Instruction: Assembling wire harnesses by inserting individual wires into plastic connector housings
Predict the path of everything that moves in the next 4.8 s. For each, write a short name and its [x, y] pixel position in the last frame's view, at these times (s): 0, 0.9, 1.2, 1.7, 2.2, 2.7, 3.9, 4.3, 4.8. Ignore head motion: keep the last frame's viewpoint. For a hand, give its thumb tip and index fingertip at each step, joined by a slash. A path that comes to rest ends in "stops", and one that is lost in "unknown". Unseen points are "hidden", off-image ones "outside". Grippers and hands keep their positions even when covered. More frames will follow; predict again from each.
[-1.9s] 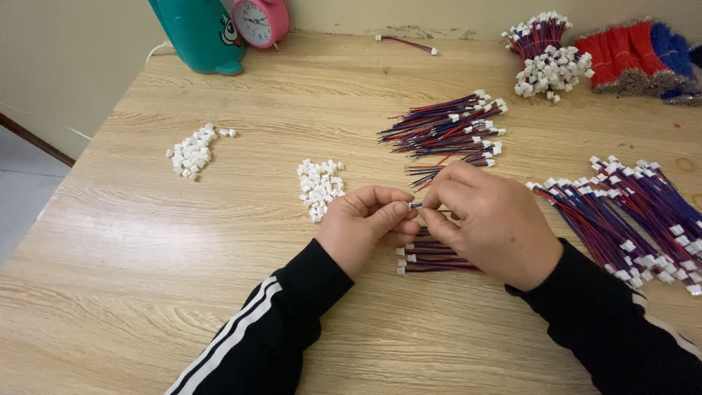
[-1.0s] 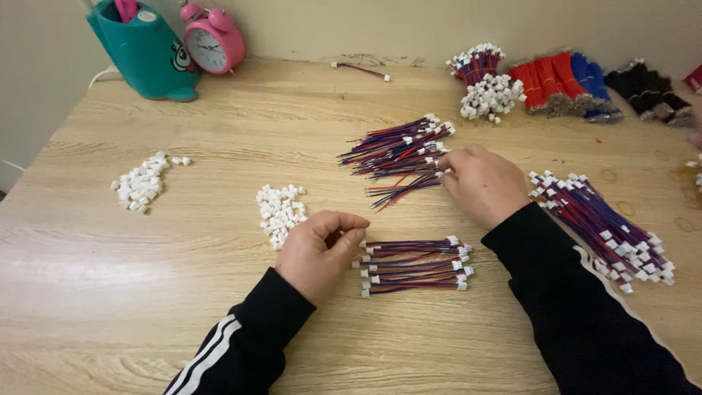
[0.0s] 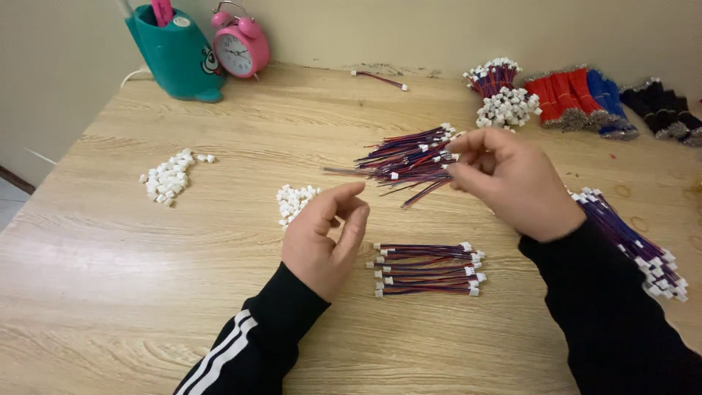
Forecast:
red and blue wire pair with white plug: [422, 162] [401, 226] [393, 226] [389, 221] [390, 220] [390, 223] [387, 231] stops
left hand: [363, 213]/[361, 188] [373, 230]/[378, 237] [383, 230]/[384, 219] [375, 222]/[377, 225] [328, 198]/[330, 187] [323, 222]/[316, 216] [364, 215]/[369, 211] [369, 219]/[374, 216] [372, 223]/[377, 220]
right hand: [447, 171]/[449, 155] [411, 224]/[412, 200] [400, 227]/[403, 231] [400, 221]/[397, 219] [403, 221]/[405, 228] [401, 223]/[404, 235] [399, 231]/[400, 240] stops

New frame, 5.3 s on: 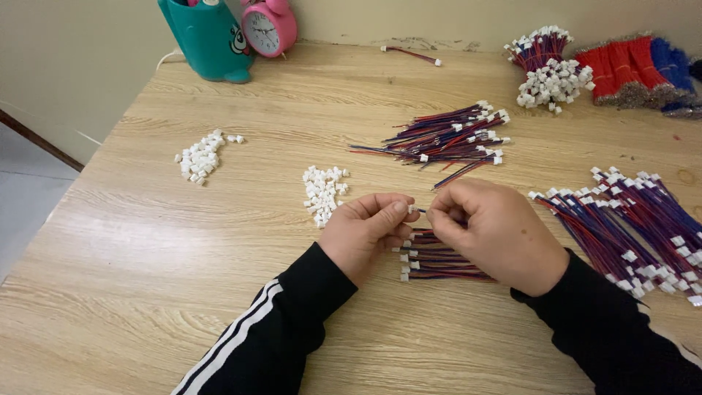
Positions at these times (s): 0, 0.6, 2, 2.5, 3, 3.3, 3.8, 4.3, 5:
red and blue wire pair with white plug: [426, 212] [424, 215] [421, 211] [419, 211] [417, 210] [422, 210] [422, 210] [421, 212] [445, 225]
small white connector housing: [411, 208] [413, 212] [412, 210] [414, 209] [405, 205] [406, 209] [408, 211] [409, 211] [402, 226]
left hand: [404, 206]/[409, 203] [408, 211]/[412, 208] [406, 205]/[409, 205] [409, 208]/[411, 209] [398, 204]/[401, 202] [399, 205]/[395, 193] [401, 208]/[398, 193] [405, 207]/[400, 194] [399, 209]/[402, 199]
right hand: [435, 214]/[442, 223] [433, 215]/[440, 224] [426, 213]/[421, 218] [426, 212]/[426, 220] [417, 220]/[413, 224] [429, 214]/[432, 217] [430, 213]/[434, 215] [421, 215]/[427, 217] [415, 157]/[422, 150]

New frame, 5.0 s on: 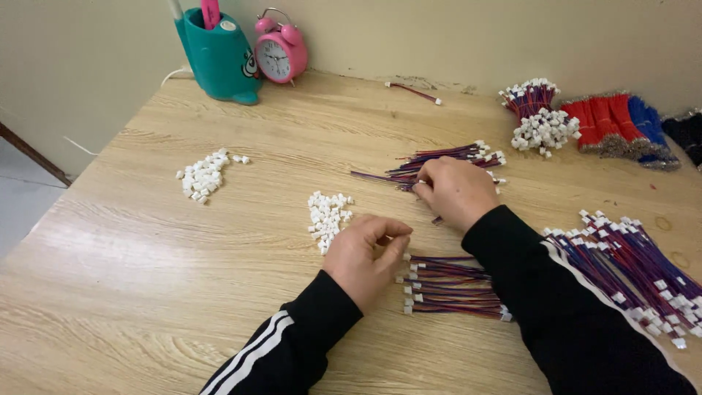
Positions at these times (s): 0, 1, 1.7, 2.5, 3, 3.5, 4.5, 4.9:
red and blue wire pair with white plug: [388, 179] [445, 227] [449, 231] [450, 259] [450, 237] [439, 250] [433, 244] [435, 238]
left hand: [406, 241]/[408, 230] [391, 228]/[392, 232] [401, 234]/[401, 242] [441, 260]/[442, 266] [402, 241]/[401, 250] [418, 252]/[418, 260] [417, 238]/[415, 248] [414, 239]/[418, 234]
right hand: [417, 189]/[424, 182] [489, 233]/[480, 224] [462, 233]/[456, 210] [455, 265]/[448, 252] [496, 234]/[489, 220] [433, 256]/[438, 242] [441, 248]/[440, 256] [443, 243]/[441, 255]

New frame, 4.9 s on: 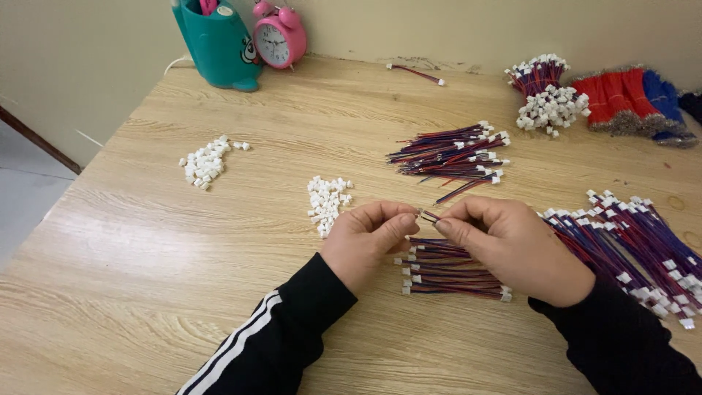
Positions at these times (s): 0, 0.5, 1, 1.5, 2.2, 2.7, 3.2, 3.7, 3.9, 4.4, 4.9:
left hand: [412, 220]/[416, 215] [417, 220]/[417, 223] [416, 218]/[417, 221] [415, 223]/[418, 225] [349, 176]/[345, 170] [353, 181]/[346, 181] [360, 181]/[358, 179] [404, 206]/[405, 202] [415, 226]/[414, 215] [413, 227]/[417, 224] [412, 229]/[417, 222]
right hand: [441, 224]/[439, 236] [437, 230]/[438, 239] [441, 224]/[430, 222] [432, 227]/[432, 235] [437, 228]/[440, 242] [439, 227]/[442, 241] [438, 228]/[439, 240] [441, 226]/[443, 239] [440, 232]/[442, 244] [440, 233]/[444, 242] [440, 235]/[447, 247]

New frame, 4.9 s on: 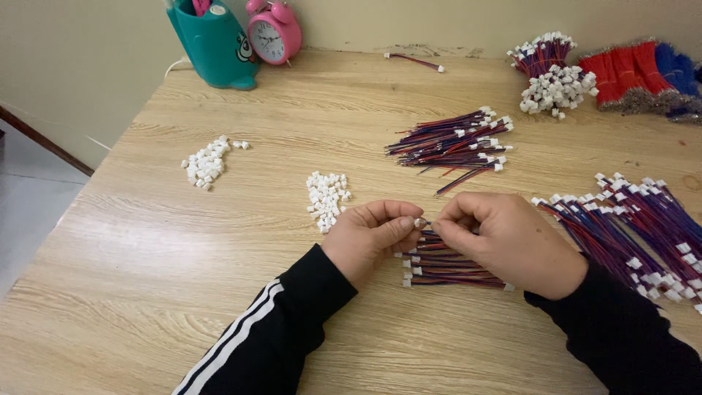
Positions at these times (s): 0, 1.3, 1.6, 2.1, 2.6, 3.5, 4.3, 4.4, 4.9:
red and blue wire pair with white plug: [430, 224] [430, 221] [431, 222] [427, 220] [429, 219] [429, 216] [429, 221] [431, 215] [451, 230]
right hand: [437, 226]/[445, 238] [435, 225]/[436, 229] [438, 223]/[436, 229] [435, 224]/[430, 229] [434, 222]/[431, 223] [446, 218]/[441, 222] [431, 222]/[434, 225] [433, 216]/[438, 215] [508, 173]/[508, 165]

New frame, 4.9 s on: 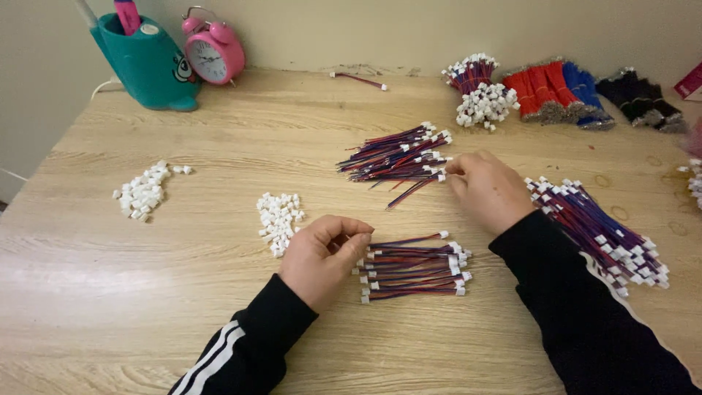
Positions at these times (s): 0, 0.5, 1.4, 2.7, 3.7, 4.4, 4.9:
red and blue wire pair with white plug: [415, 190] [414, 189] [391, 210] [381, 214] [371, 229] [366, 236] [372, 225]
left hand: [367, 238]/[369, 231] [368, 238]/[372, 230] [351, 218]/[352, 203] [351, 225]/[358, 230] [362, 227]/[363, 229] [359, 236]/[362, 233] [317, 194]/[317, 195]
right hand: [450, 182]/[450, 175] [434, 191]/[438, 181] [430, 189]/[423, 187] [423, 203]/[412, 194] [388, 226]/[385, 229] [389, 231]/[379, 232] [389, 220]/[389, 228]

